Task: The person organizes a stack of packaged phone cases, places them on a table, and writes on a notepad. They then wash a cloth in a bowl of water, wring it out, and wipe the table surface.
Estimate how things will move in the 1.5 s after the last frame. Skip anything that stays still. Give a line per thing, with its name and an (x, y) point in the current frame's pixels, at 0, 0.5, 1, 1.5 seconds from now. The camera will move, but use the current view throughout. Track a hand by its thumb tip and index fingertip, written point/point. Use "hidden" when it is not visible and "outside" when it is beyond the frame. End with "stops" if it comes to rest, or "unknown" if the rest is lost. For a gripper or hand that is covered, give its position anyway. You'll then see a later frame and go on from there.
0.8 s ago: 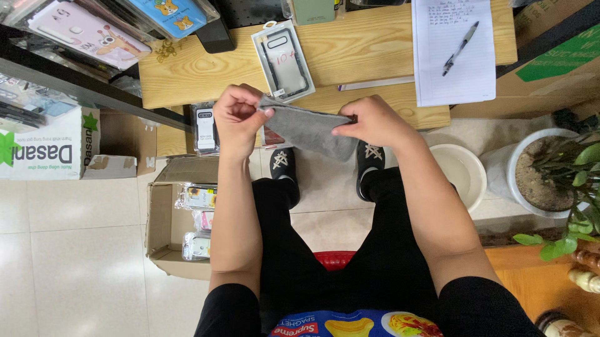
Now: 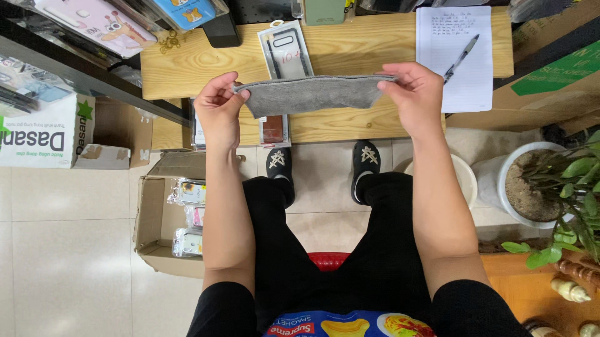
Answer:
gray cloth: (312, 95) (319, 99) (324, 107) (321, 113)
left hand: (249, 96)/(236, 80) (258, 92)/(251, 90) (322, 113)/(314, 107) (325, 115)/(315, 109)
right hand: (379, 88)/(384, 71) (381, 83)/(387, 73) (330, 112)/(342, 88) (328, 116)/(339, 93)

